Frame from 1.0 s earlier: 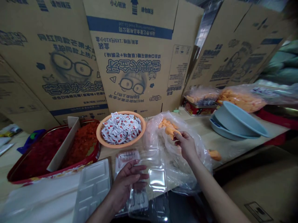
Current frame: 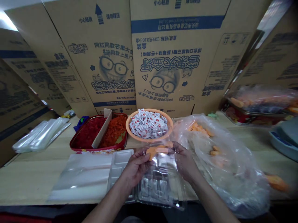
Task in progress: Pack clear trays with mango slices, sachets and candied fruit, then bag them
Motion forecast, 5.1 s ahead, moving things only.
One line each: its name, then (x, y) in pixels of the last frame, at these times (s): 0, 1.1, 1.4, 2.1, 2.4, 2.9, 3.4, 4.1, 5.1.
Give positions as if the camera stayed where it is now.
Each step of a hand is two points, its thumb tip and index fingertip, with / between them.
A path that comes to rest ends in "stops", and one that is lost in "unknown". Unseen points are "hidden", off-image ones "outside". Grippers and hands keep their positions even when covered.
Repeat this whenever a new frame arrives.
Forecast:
clear compartment tray: (163, 173) (158, 174) (157, 174) (154, 174) (154, 175) stops
orange mango slices: (156, 151) (161, 163) (160, 160) (182, 140) (171, 146) (154, 148) (151, 155) stops
left hand: (150, 156)/(149, 150) (159, 168)/(158, 156) (157, 164)/(154, 154) (143, 162)/(138, 152) (142, 165)/(134, 149) (154, 151)/(155, 145) (152, 158)/(156, 155) (149, 161)/(153, 157) (143, 164)/(149, 160)
right hand: (165, 148)/(165, 148) (163, 156)/(160, 155) (165, 153)/(160, 150) (186, 135)/(185, 136) (176, 142)/(174, 142) (160, 142)/(159, 136) (156, 152)/(150, 144) (158, 146)/(156, 145) (164, 141)/(162, 143)

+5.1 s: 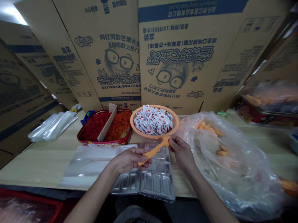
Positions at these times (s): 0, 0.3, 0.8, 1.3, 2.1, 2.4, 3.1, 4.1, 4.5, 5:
clear compartment tray: (156, 172) (156, 172) (156, 172) (156, 172) (156, 172) (156, 172) (156, 172) (153, 173) (148, 171) (132, 171)
orange mango slices: (154, 151) (153, 151) (148, 152) (124, 153) (140, 144) (149, 146) (152, 150) (145, 152) (143, 151) (132, 150)
left hand: (147, 159)/(152, 155) (143, 160)/(150, 156) (135, 162)/(142, 158) (122, 153)/(128, 149) (137, 143)/(138, 138) (145, 136)/(143, 138) (150, 146)/(146, 143) (143, 164)/(140, 154) (142, 164)/(138, 154) (131, 165)/(129, 154)
right hand: (169, 138)/(167, 139) (170, 138)/(169, 140) (171, 139)/(170, 139) (160, 146)/(156, 148) (161, 154)/(158, 151) (150, 152)/(150, 144) (160, 153)/(159, 150) (146, 153)/(142, 152) (144, 149)/(144, 151) (135, 153)/(136, 155)

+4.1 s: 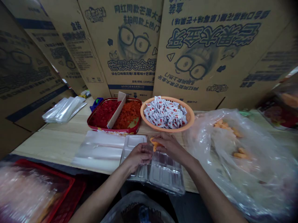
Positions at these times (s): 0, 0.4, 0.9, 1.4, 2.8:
clear compartment tray: (165, 166) (159, 164) (142, 162) (127, 161) (116, 134)
orange mango slices: (156, 144) (153, 143) (143, 141) (134, 142) (122, 125)
left hand: (153, 156)/(149, 145) (153, 156)/(147, 145) (142, 156)/(139, 144) (133, 158)/(131, 146) (117, 144)/(116, 126)
right hand: (157, 146)/(153, 144) (155, 141)/(154, 143) (146, 144)/(147, 146) (138, 145)/(136, 147) (161, 116)/(160, 118)

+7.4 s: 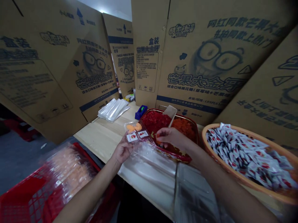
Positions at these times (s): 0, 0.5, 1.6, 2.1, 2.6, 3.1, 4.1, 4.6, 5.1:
clear compartment tray: (140, 140) (137, 139) (135, 140) (133, 140) (129, 137) (135, 137) (146, 152) (147, 151) (159, 153)
orange mango slices: (134, 128) (132, 127) (131, 128) (128, 129) (124, 127) (131, 127) (141, 137) (141, 136) (153, 139)
white and red sachet: (132, 138) (130, 137) (129, 138) (127, 138) (122, 137) (129, 135) (138, 148) (138, 148) (150, 151)
white and red sachet: (143, 134) (141, 133) (140, 134) (138, 135) (133, 132) (140, 132) (152, 145) (152, 144) (166, 148)
orange candied fruit piece: (158, 135) (148, 138) (133, 149) (130, 151) (125, 149) (131, 148) (140, 166) (141, 166) (154, 170)
orange candied fruit piece: hidden hidden hidden (142, 142) (138, 139) (144, 139) (157, 155) (157, 155) (173, 160)
red candied fruit piece: hidden hidden hidden hidden hidden hidden (149, 159) (149, 159) (163, 163)
left hand: (132, 147)/(130, 129) (130, 146)/(128, 129) (129, 145)/(128, 130) (126, 145)/(125, 130) (120, 143)/(119, 129) (122, 146)/(121, 130) (137, 157)/(135, 138) (138, 157)/(136, 139) (151, 161)/(148, 141)
right hand: (157, 139)/(159, 137) (149, 140)/(147, 139) (132, 146)/(129, 146) (139, 135)/(138, 135) unknown

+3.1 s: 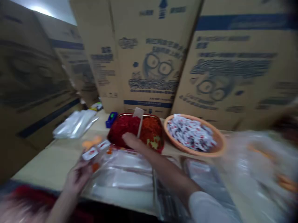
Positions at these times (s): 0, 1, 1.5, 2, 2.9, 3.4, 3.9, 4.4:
clear compartment tray: (98, 152) (111, 164) (111, 164) (124, 160) (141, 169) (129, 185) (124, 194) (123, 195)
orange mango slices: (92, 142) (102, 151) (103, 150) (115, 147) (134, 152) (122, 164) (117, 173) (115, 176)
white and red sachet: (90, 154) (100, 165) (101, 164) (115, 161) (133, 168) (119, 184) (115, 195) (114, 197)
white and red sachet: (103, 145) (115, 154) (116, 153) (129, 152) (147, 159) (134, 173) (129, 182) (128, 184)
orange candied fruit piece: (95, 167) (106, 183) (107, 183) (122, 179) (139, 190) (126, 211) (121, 222) outside
orange candied fruit piece: (109, 151) (122, 163) (123, 162) (136, 160) (154, 171) (143, 187) (139, 195) (138, 198)
red candied fruit piece: hidden (115, 170) (116, 170) (129, 167) (147, 178) (135, 196) (131, 204) (130, 208)
orange candied fruit piece: hidden hidden hidden (143, 143) (149, 185) (137, 204) (133, 214) (132, 218)
clear tray lid: (170, 189) (170, 189) (170, 189) (170, 189) (170, 189) (170, 189) (159, 187) (159, 186)
left hand: (82, 171)/(79, 151) (100, 176)/(96, 155) (102, 175)/(97, 155) (116, 173)/(111, 152) (134, 180)/(127, 155) (120, 202)/(114, 172) (114, 211)/(107, 180) (114, 216)/(107, 184)
right hand: (120, 143)/(118, 145) (140, 136)/(140, 141) (135, 138)/(135, 140) (141, 142)/(142, 141) (183, 173)/(178, 163) (163, 163)/(160, 157) (156, 161)/(154, 157) (156, 160)/(154, 156)

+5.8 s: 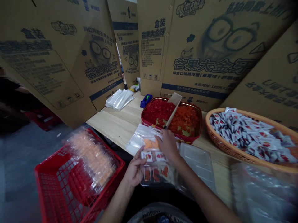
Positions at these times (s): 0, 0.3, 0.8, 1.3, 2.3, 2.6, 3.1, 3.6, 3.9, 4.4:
clear compartment tray: (155, 161) (186, 168) (213, 177) (219, 180) (194, 176) (203, 178) (228, 150) (220, 124) (227, 125) (219, 139)
orange mango slices: (151, 144) (183, 143) (217, 151) (224, 155) (196, 148) (203, 150) (249, 136) (247, 114) (258, 115) (242, 126)
white and red sachet: (147, 157) (176, 156) (204, 162) (209, 166) (186, 165) (193, 168) (223, 137) (216, 114) (220, 116) (210, 131)
white and red sachet: (160, 156) (195, 164) (227, 176) (235, 183) (205, 176) (216, 178) (243, 157) (231, 133) (237, 135) (231, 149)
orange candied fruit piece: (147, 175) (172, 179) (196, 181) (199, 186) (178, 192) (187, 196) (201, 144) (193, 123) (195, 125) (192, 143)
orange candied fruit piece: (165, 172) (199, 187) (228, 199) (234, 207) (206, 200) (221, 205) (228, 169) (211, 143) (215, 145) (217, 161)
red candied fruit piece: (156, 172) (185, 182) (210, 189) (215, 195) (191, 198) (204, 202) (213, 157) (202, 132) (206, 134) (203, 152)
orange candied fruit piece: (157, 178) (185, 188) (210, 197) (214, 202) (190, 204) (205, 209) (209, 160) (197, 135) (201, 138) (199, 154)
clear tray lid: (158, 161) (188, 170) (212, 178) (217, 182) (193, 178) (204, 181) (233, 152) (229, 126) (237, 127) (226, 142)
clear plastic sleeve bag: hidden (150, 147) (150, 147) (156, 148) (163, 171) (176, 181) (185, 166) (191, 168) (194, 170) (188, 169)
left hand: (146, 161)/(144, 145) (160, 146)/(166, 143) (159, 143)/(161, 143) (157, 140)/(161, 138) (162, 150)/(159, 147) (173, 158)/(167, 147) (175, 161)/(169, 160) (181, 168)/(173, 168) (182, 168)/(174, 168) (176, 164)/(171, 166)
right hand: (156, 136)/(159, 132) (192, 154)/(187, 152) (224, 166)/(223, 160) (229, 171)/(227, 164) (203, 164)/(199, 157) (210, 166)/(207, 159) (246, 147)/(243, 144) (246, 125)/(245, 121) (254, 130)/(255, 125) (243, 142)/(243, 134)

